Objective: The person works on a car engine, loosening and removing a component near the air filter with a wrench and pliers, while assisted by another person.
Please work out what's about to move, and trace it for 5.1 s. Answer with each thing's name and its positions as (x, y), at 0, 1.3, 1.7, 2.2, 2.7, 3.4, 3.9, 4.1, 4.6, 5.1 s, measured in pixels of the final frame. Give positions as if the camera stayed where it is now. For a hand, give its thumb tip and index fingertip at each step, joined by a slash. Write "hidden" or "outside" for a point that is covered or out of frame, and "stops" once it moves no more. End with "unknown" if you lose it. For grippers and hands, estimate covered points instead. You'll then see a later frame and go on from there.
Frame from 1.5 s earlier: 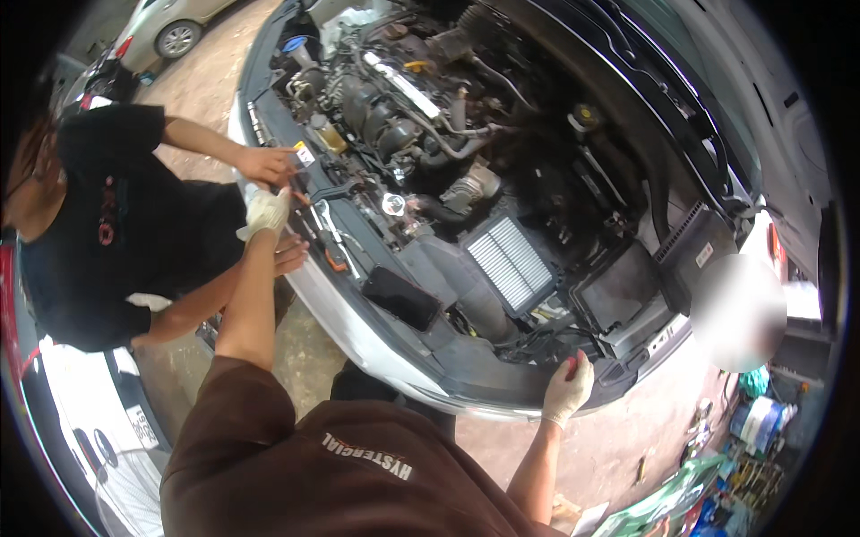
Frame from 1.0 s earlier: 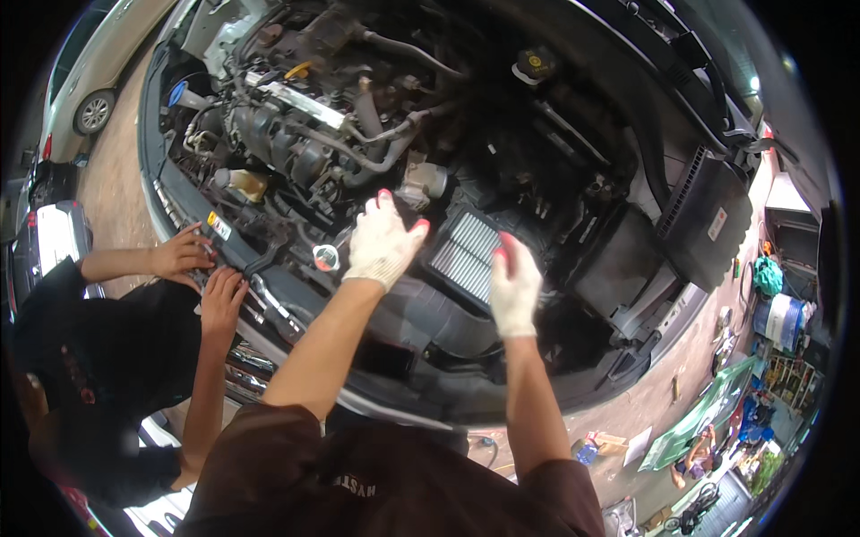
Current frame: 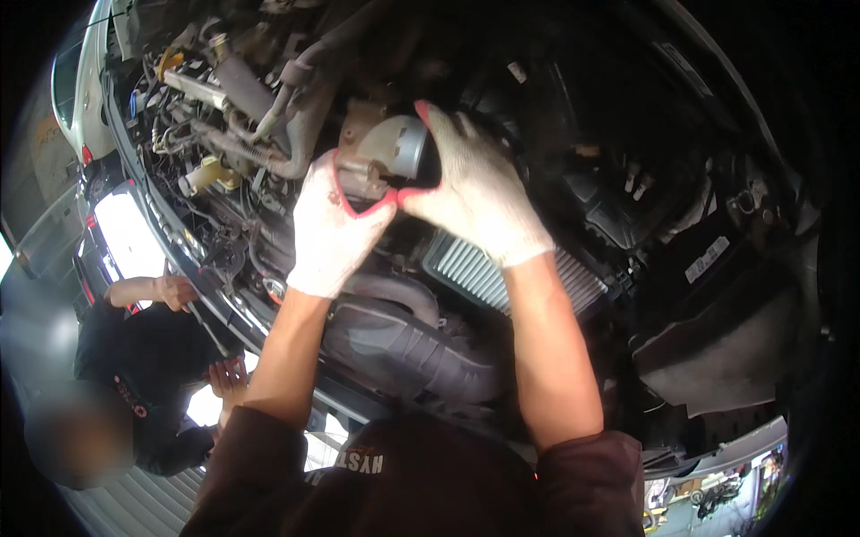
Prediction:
metal throttle body: (379, 148) (389, 143) (383, 147) (373, 146) (370, 139) (388, 132) (389, 134) stops
left hand: (391, 197)/(353, 153) (380, 234)/(360, 224) (380, 230)/(367, 220) (371, 202)/(326, 180) (381, 184)/(362, 170) (385, 174)/(370, 165) (385, 175)/(369, 163) (384, 176)/(371, 164) (380, 175)/(382, 172) (385, 181)/(375, 176)
right hand: (412, 187)/(427, 110) (406, 174)/(418, 115) (413, 156)/(422, 123) (408, 185)/(415, 118) (407, 200)/(417, 157) (410, 198)/(418, 193) (409, 204)/(416, 199) (406, 205)/(413, 202) (408, 214)/(413, 208) (411, 221)/(419, 215)

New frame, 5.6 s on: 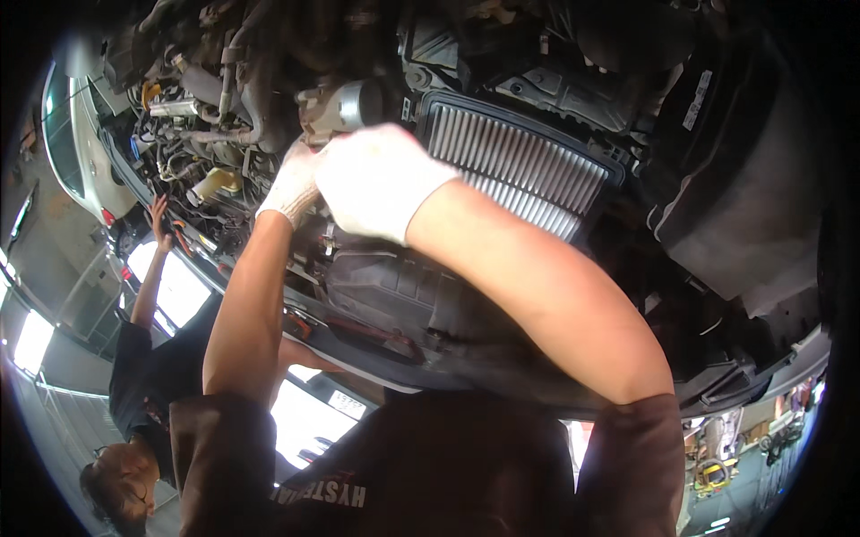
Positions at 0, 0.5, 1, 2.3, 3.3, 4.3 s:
metal throttle body: (336, 110) (322, 110) (356, 128) hidden hidden hidden
left hand: (347, 155)/(340, 144) (327, 133)/(327, 146) (388, 287)/(378, 245) (414, 303)/(414, 254) (420, 325)/(417, 277) (422, 328)/(418, 278)
right hand: (342, 190)/(351, 190) (352, 110)/(355, 99) (363, 98)/(370, 87) (307, 84)/(298, 101) (293, 83)/(268, 95) (294, 90)/(277, 103)

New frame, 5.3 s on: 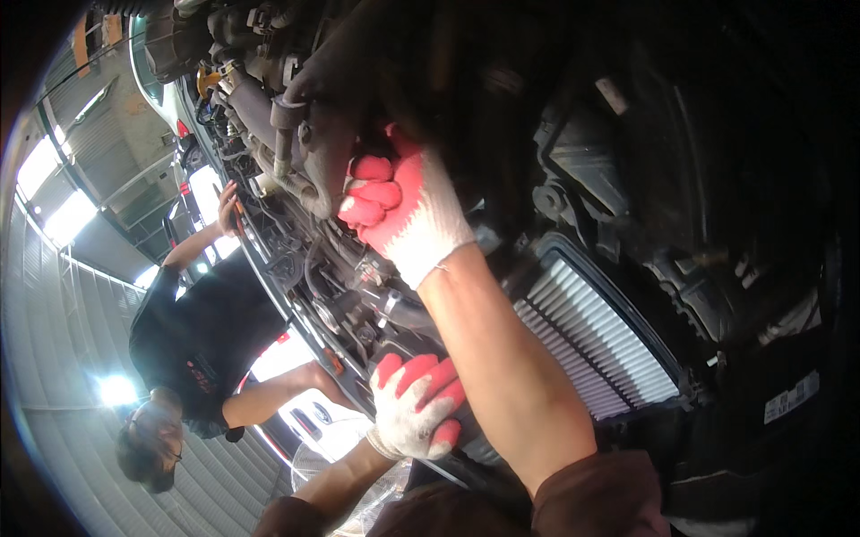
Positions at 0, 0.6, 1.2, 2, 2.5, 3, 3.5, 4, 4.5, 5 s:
metal throttle body: hidden hidden hidden hidden (419, 212) (419, 212) (419, 212) (419, 212) (419, 212) (471, 174)
left hand: (450, 424)/(462, 386) (454, 422)/(460, 383) (456, 415)/(460, 374) (483, 412)/(484, 365) (494, 414)/(499, 366) (482, 408)/(487, 349) (493, 391)/(493, 338) (478, 391)/(474, 361) (476, 383)/(474, 352) (484, 191)/(472, 176)
right hand: (384, 117)/(384, 139) (390, 117)/(373, 131) (413, 145)/(395, 148) (444, 109)/(444, 87) (438, 96)/(448, 68) (457, 88)/(433, 63) (467, 101)/(454, 80) (520, 233)/(509, 173) (615, 385)/(650, 355) (614, 278)/(653, 245)

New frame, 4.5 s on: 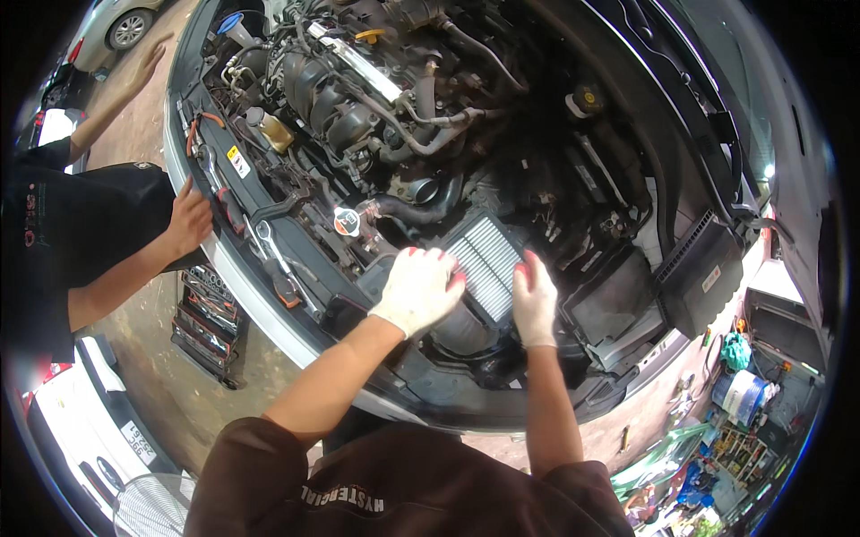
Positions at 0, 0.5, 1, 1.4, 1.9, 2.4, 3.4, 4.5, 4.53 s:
metal throttle body: (417, 187) (417, 187) (420, 183) (425, 182) (426, 181) (424, 180) (430, 180) (436, 179) (439, 180)
left hand: (454, 273)/(445, 261) (425, 197)/(400, 194) (427, 199)/(403, 194) (434, 200)/(411, 191) (433, 201)/(402, 175) (430, 187)/(399, 173) (415, 175)/(406, 167) (419, 181)/(419, 167) (419, 181)/(419, 167)
right hand: (517, 269)/(530, 247) (488, 248)/(508, 231) (494, 245)/(512, 230) (490, 246)/(512, 230) (480, 242)/(492, 226) (430, 227)/(436, 211) (418, 226)/(423, 220) (443, 220)/(454, 202) (444, 213)/(462, 190)

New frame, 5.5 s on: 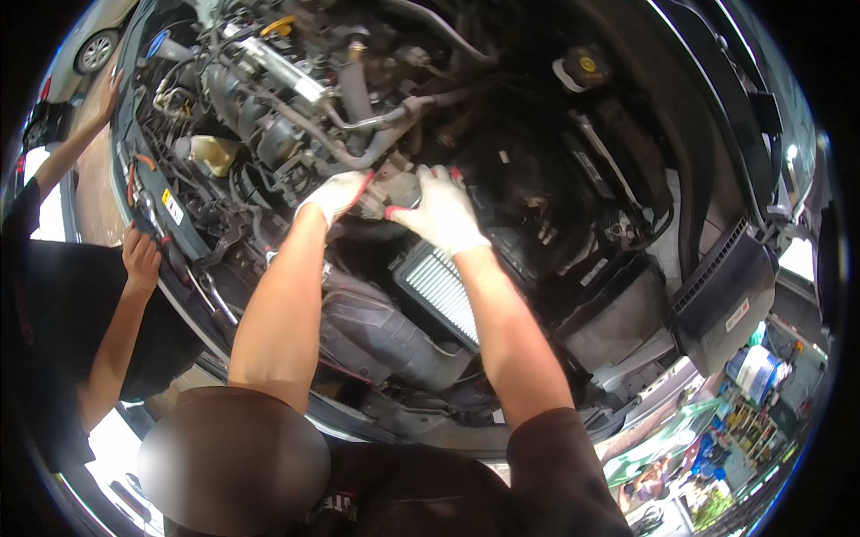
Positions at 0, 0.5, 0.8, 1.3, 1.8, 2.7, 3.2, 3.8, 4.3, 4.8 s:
metal throttle body: (390, 189) (372, 191) (380, 192) (407, 190) (419, 189) (431, 170) (452, 188) (427, 184) (421, 184) (429, 184)
black and orange screwdriver: hidden hidden hidden hidden hidden (233, 321) (233, 321) (233, 321) (233, 321) (225, 304)
left hand: (374, 171)/(373, 180) (349, 171)/(356, 178) (354, 175)/(358, 182) (371, 173)/(373, 185) (387, 183)/(382, 200) (416, 193)/(415, 195) (419, 406)/(410, 372) (253, 392)/(246, 381) (217, 363)/(217, 356) (244, 297)/(241, 312)
right hand: (402, 208)/(426, 169) (424, 172)/(438, 164) (433, 168)/(439, 164) (441, 171)/(447, 164) (434, 203)/(443, 167) (427, 174)/(459, 152) (453, 168)/(479, 137) (439, 168)/(461, 133) (436, 167)/(456, 133) (444, 168)/(464, 134)

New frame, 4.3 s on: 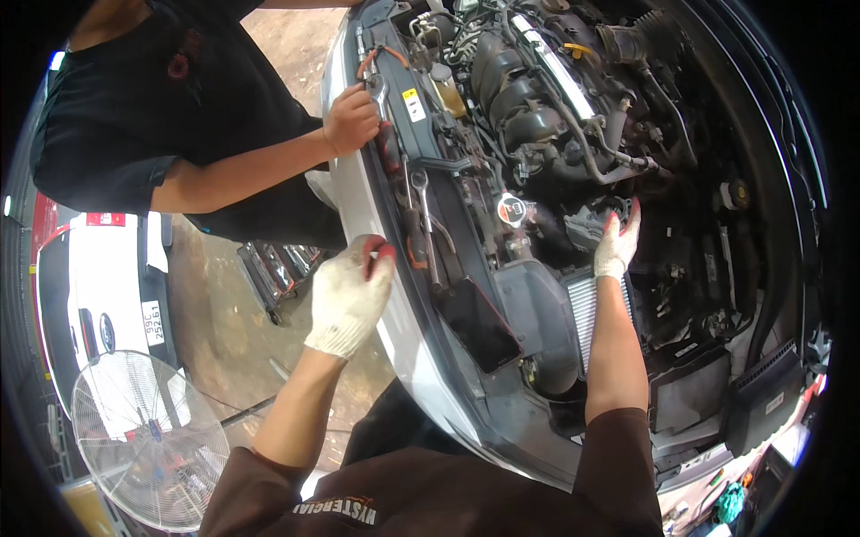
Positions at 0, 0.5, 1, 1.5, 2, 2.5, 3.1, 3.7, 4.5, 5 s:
metal throttle body: (593, 223) (597, 226) (601, 230) (595, 224) (598, 226) (591, 225) (592, 223) (590, 225) (595, 219) (587, 309)
metal slip-joint pliers: (439, 231) (439, 231) (439, 231) (439, 231) hidden hidden (377, 256) (104, 315) (317, 375) (417, 363)
black and orange screwdriver: (413, 231) (416, 211) (394, 186) (376, 93) (379, 111) stops
left hand: (386, 251)/(381, 248) (437, 217)/(415, 230) (404, 180)/(387, 193) (379, 88)/(362, 96) (454, 206)/(435, 219) (442, 219)/(424, 233) (377, 222)/(384, 243) (109, 307)/(130, 236) (326, 397)/(358, 402) (421, 391)/(464, 380)
right hand: (611, 215)/(634, 198) (614, 220)/(638, 202) (620, 228)/(642, 212) (619, 219)/(640, 203) (618, 219)/(639, 201) (611, 213)/(633, 196) (612, 209)/(637, 196) (616, 203)/(633, 192) (618, 198)/(641, 191) (431, 420)/(433, 404)

